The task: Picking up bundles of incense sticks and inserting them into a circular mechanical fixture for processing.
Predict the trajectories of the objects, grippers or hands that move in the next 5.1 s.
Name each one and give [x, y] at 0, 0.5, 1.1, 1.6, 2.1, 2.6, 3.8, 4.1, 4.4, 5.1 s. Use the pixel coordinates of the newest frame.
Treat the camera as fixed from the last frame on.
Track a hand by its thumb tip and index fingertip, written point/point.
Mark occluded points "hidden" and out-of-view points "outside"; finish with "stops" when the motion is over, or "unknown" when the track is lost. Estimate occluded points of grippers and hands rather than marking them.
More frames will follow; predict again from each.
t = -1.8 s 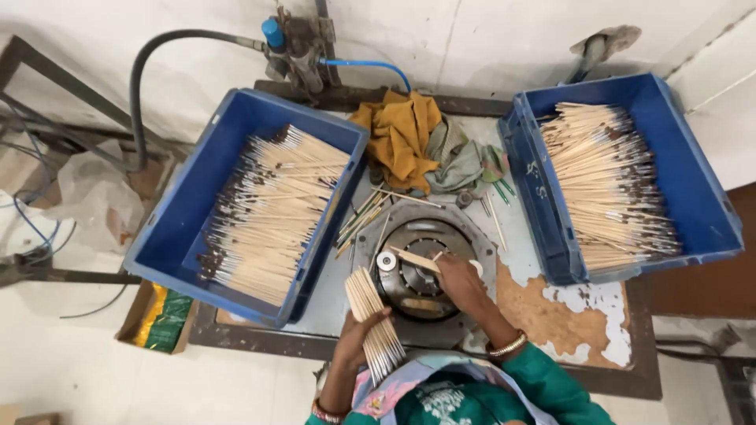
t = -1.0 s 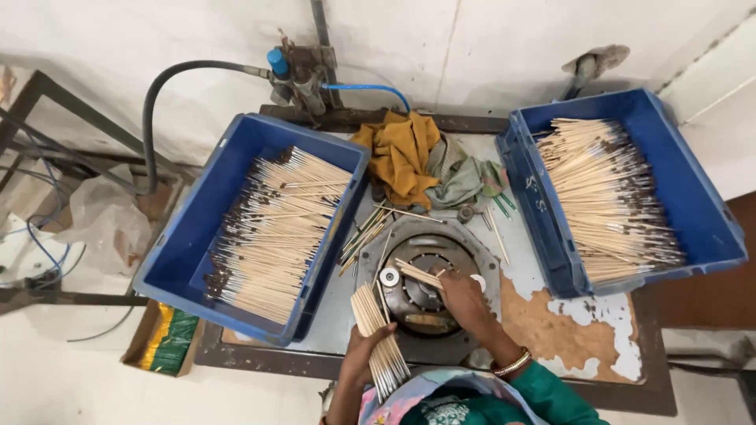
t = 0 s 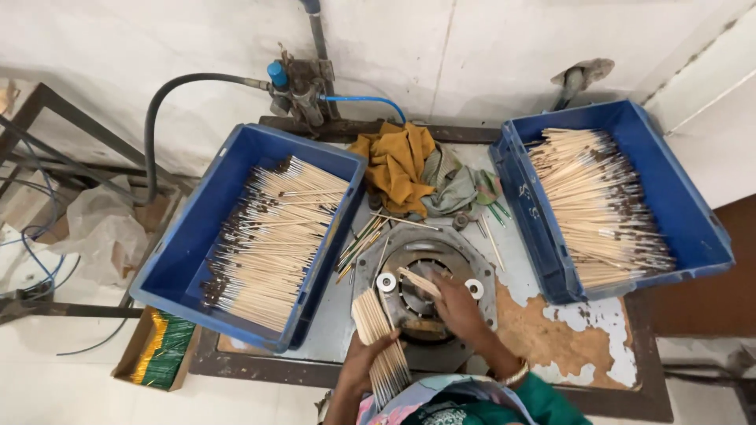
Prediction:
small bundle of wooden sticks: [424, 284] [423, 288] [432, 293] [442, 306] [419, 288] [428, 272] [419, 285] [427, 312] [424, 286] [432, 278]
left hand: [391, 336]/[387, 326] [390, 326]/[389, 321] [409, 342]/[403, 324] [414, 344]/[413, 329] [388, 340]/[387, 329] [394, 333]/[387, 323] [387, 339]/[387, 331] [407, 344]/[403, 328] [391, 332]/[386, 323] [395, 333]/[388, 323]
right hand: [430, 299]/[425, 286] [443, 291]/[441, 284] [428, 319]/[423, 309] [439, 323]/[440, 312] [434, 297]/[433, 288] [442, 296]/[438, 284] [436, 296]/[435, 290] [425, 321]/[424, 308] [445, 291]/[445, 283] [442, 295]/[434, 287]

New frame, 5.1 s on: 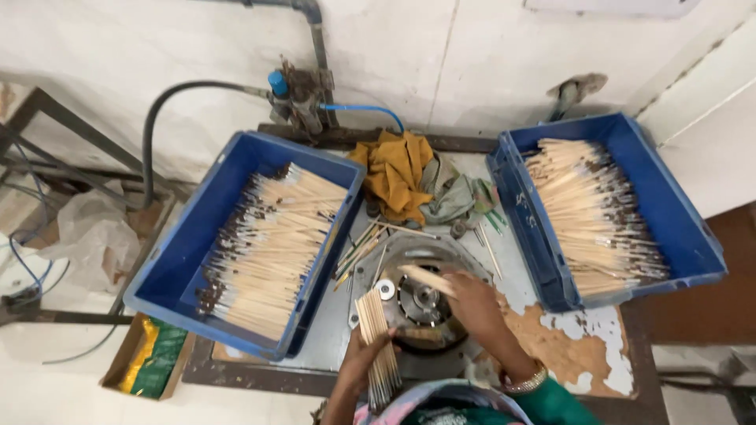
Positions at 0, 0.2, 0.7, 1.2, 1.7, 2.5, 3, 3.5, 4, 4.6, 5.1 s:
large bundle of wooden sticks: [377, 346] [379, 350] [382, 347] [376, 350] [380, 345] [402, 354] [378, 362] [385, 367] [376, 361] [383, 359] [389, 373]
small bundle of wooden sticks: [431, 281] [419, 289] [432, 301] [420, 288] [423, 288] [419, 344] [425, 301] [428, 334] [433, 305] [462, 303] [447, 309]
left hand: [395, 337]/[387, 326] [388, 340]/[387, 330] [405, 346]/[402, 329] [393, 343]/[388, 333] [393, 334]/[390, 329] [419, 367]/[417, 347] [392, 355]/[385, 343] [401, 368]/[395, 347] [394, 359]/[391, 353] [402, 357]/[399, 348] [405, 367]/[402, 357]
right hand: [441, 298]/[433, 290] [438, 298]/[437, 290] [423, 319]/[429, 310] [434, 299]/[430, 285] [443, 296]/[442, 291] [428, 340]/[421, 324] [438, 314]/[438, 296] [427, 329]/[428, 322] [446, 316]/[444, 302] [451, 326]/[448, 317] [443, 320]/[443, 307]

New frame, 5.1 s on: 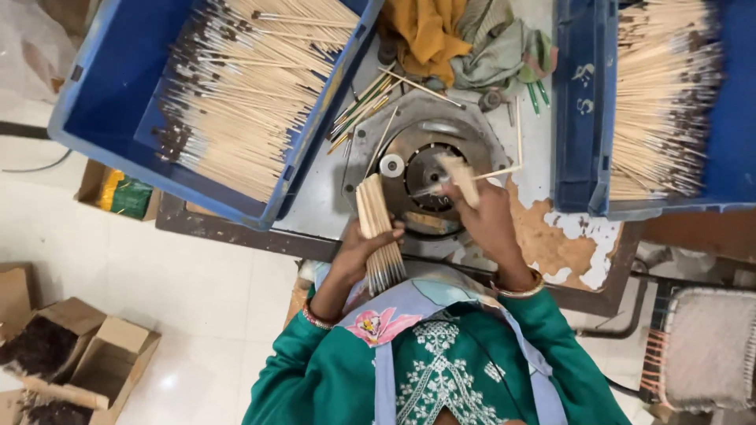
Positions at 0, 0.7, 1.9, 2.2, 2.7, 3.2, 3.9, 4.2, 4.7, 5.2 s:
large bundle of wooden sticks: [379, 234] [392, 228] [375, 203] [286, 186] [207, 134] [228, 69] [195, 114] [205, 98] [197, 93] [224, 107]
small bundle of wooden sticks: [462, 181] [467, 196] [668, 132] [632, 104] hidden hidden hidden hidden hidden hidden
left hand: [398, 232]/[395, 219] [416, 236]/[409, 214] [393, 194]/[384, 179] [301, 172]/[292, 155] [227, 105]/[230, 89] [249, 65]/[249, 51] [230, 147]/[251, 95] [236, 102]/[239, 80] [231, 104]/[231, 87] [246, 89]/[221, 56]
right hand: [454, 192]/[457, 177] [441, 198]/[438, 193] [665, 135]/[680, 105] [621, 130]/[621, 82] [632, 138]/[654, 110] [631, 157]/[634, 159] [631, 151]/[635, 157] [635, 161]/[636, 164] [644, 151]/[647, 154] [638, 149]/[644, 151]

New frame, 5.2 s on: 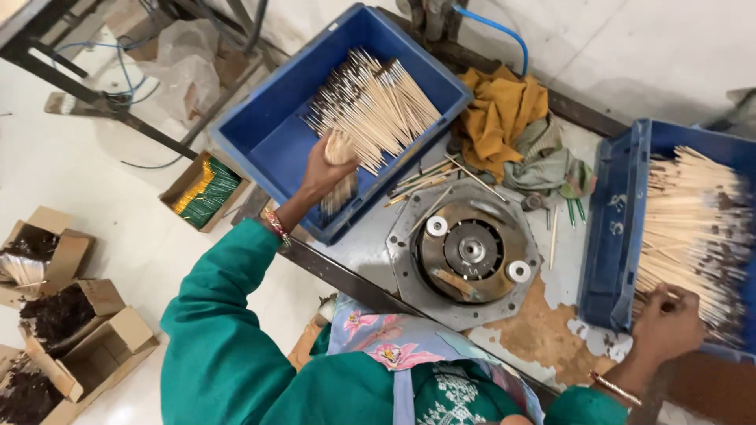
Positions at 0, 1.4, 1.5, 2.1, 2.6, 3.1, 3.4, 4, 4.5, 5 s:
large bundle of wooden sticks: [338, 169] [424, 321] [426, 317] [398, 306] [406, 311] [401, 316] [403, 315] [396, 313] [420, 300] [394, 314]
small bundle of wooden sticks: hidden hidden hidden [534, 282] [506, 273] [492, 278] [482, 271] [478, 271] [463, 299] [473, 270]
left hand: [359, 162]/[351, 139] [439, 312]/[443, 278] [443, 315]/[447, 281] [409, 282]/[410, 275] [423, 302]/[418, 278] [423, 301]/[423, 288] [421, 305]/[420, 286] [416, 293]/[417, 279] [441, 310]/[443, 278] [413, 300]/[412, 279]
right hand: [657, 298]/[663, 301] [430, 286]/[423, 278] [440, 287]/[436, 271] [531, 277]/[534, 280] [484, 280]/[478, 277] [512, 292]/[504, 276] [484, 283]/[482, 277] [491, 285]/[487, 275] [467, 310]/[471, 297] [485, 284]/[484, 270]

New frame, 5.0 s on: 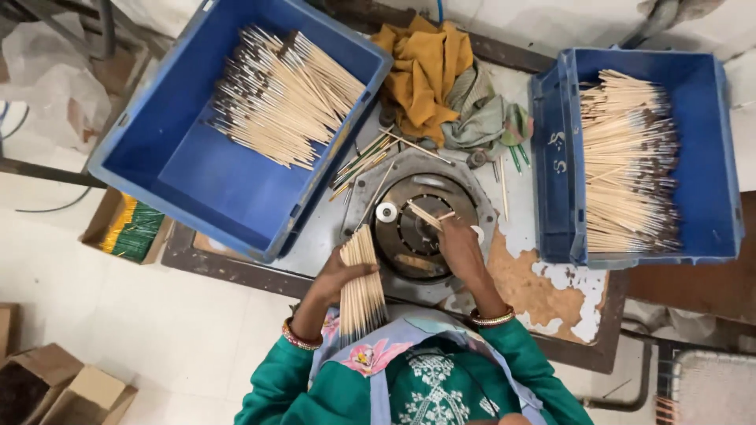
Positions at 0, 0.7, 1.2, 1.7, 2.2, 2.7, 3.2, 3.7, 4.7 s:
large bundle of wooden sticks: [360, 283] [359, 274] [369, 270] [365, 267] [365, 272] [375, 257] [356, 268] [371, 264] [365, 272]
small bundle of wooden sticks: [428, 217] [429, 209] [462, 214] [443, 206] [432, 205] [418, 239] [436, 208] [418, 235] [458, 214]
left hand: [375, 265]/[370, 243] [374, 257]/[370, 233] [393, 257]/[393, 232] [379, 252]/[365, 226] [378, 251]/[374, 229] [400, 257]/[400, 224] [370, 238]/[371, 231] [392, 255]/[387, 228] [390, 258]/[387, 226]
right hand: [442, 227]/[438, 215] [444, 224]/[444, 208] [441, 242]/[440, 230] [435, 221]/[428, 211] [450, 216]/[450, 210] [423, 252]/[421, 231] [463, 222]/[459, 205] [429, 237]/[423, 221] [437, 242]/[427, 224]

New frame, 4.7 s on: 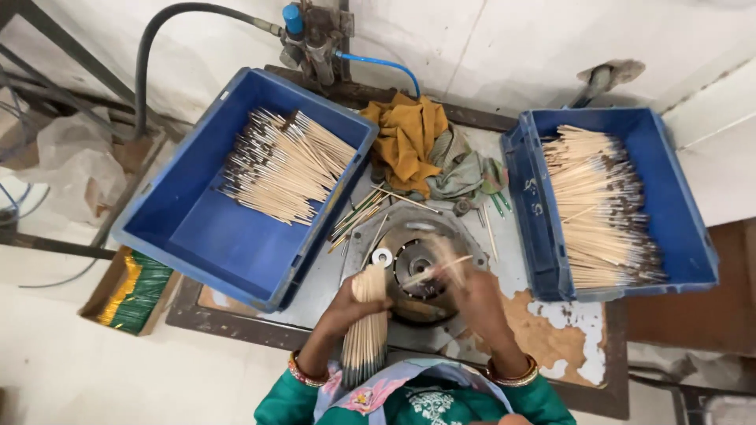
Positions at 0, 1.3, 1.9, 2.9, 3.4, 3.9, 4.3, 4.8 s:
large bundle of wooden sticks: [367, 322] [370, 316] [371, 322] [373, 321] [375, 311] [380, 311] [369, 315] [384, 305]
small bundle of wooden sticks: [449, 260] [426, 257] [421, 260] [421, 260] [422, 253] [409, 295] [424, 255] [420, 286]
right hand: [433, 287]/[421, 271] [431, 273]/[430, 259] [440, 270]/[440, 257] [434, 273]/[434, 260] [450, 270]/[448, 256] [418, 292]/[421, 275] [440, 270]/[438, 254] [422, 299]/[419, 281]

